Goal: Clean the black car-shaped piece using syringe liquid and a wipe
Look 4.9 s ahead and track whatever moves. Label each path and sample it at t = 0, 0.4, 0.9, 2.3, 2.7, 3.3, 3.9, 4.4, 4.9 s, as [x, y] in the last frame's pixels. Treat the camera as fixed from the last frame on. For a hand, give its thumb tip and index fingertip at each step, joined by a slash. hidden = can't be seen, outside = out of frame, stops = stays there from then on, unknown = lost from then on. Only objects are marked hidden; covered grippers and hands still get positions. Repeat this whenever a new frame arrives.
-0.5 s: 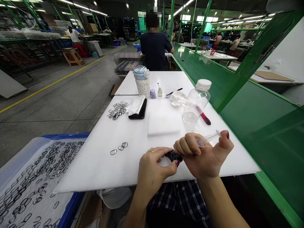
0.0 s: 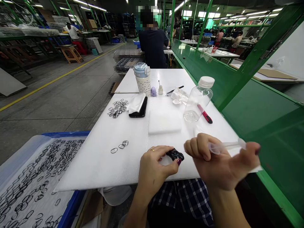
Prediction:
black toy car: [176, 155] [176, 155] [175, 155] [176, 156] [176, 156] [176, 159] stops
clear plastic syringe: [216, 148] [214, 147] [206, 141] [204, 146] [253, 144] [228, 144] [169, 113] stops
white wipe: hidden [201, 131] [201, 131] [201, 131] [201, 131] [201, 131] [205, 143] [206, 143] hidden
small black-rimmed oval piece: [125, 143] [125, 143] [125, 143] [125, 143] [125, 143] [125, 143] [125, 143] [123, 144] [118, 146]
left hand: [176, 161]/[176, 149] [175, 161]/[176, 149] [175, 161]/[176, 150] [177, 162]/[177, 150] [177, 162]/[176, 150] [176, 168]/[175, 150] [173, 174]/[180, 155] [128, 143]/[131, 139] [122, 143]/[124, 142]
right hand: [246, 139]/[208, 159] [207, 146]/[201, 157] [238, 127]/[207, 155] [227, 133]/[200, 159] outside/[246, 158] [267, 139]/[218, 149] [201, 123]/[203, 130] [212, 124]/[212, 133] unknown

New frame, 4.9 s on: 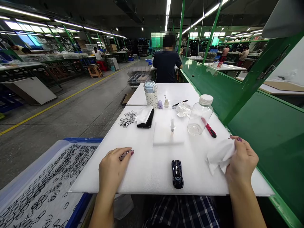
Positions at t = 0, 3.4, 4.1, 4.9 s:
white wipe: hidden [243, 101] [222, 134] [219, 172]
clear bottle with white cap: [199, 117] [217, 113] [197, 115] [197, 115]
small black-rimmed oval piece: [126, 153] [166, 163] stops
left hand: [130, 151]/[132, 150] [163, 162]/[161, 160] [163, 161]/[166, 159] [163, 161]/[167, 160]

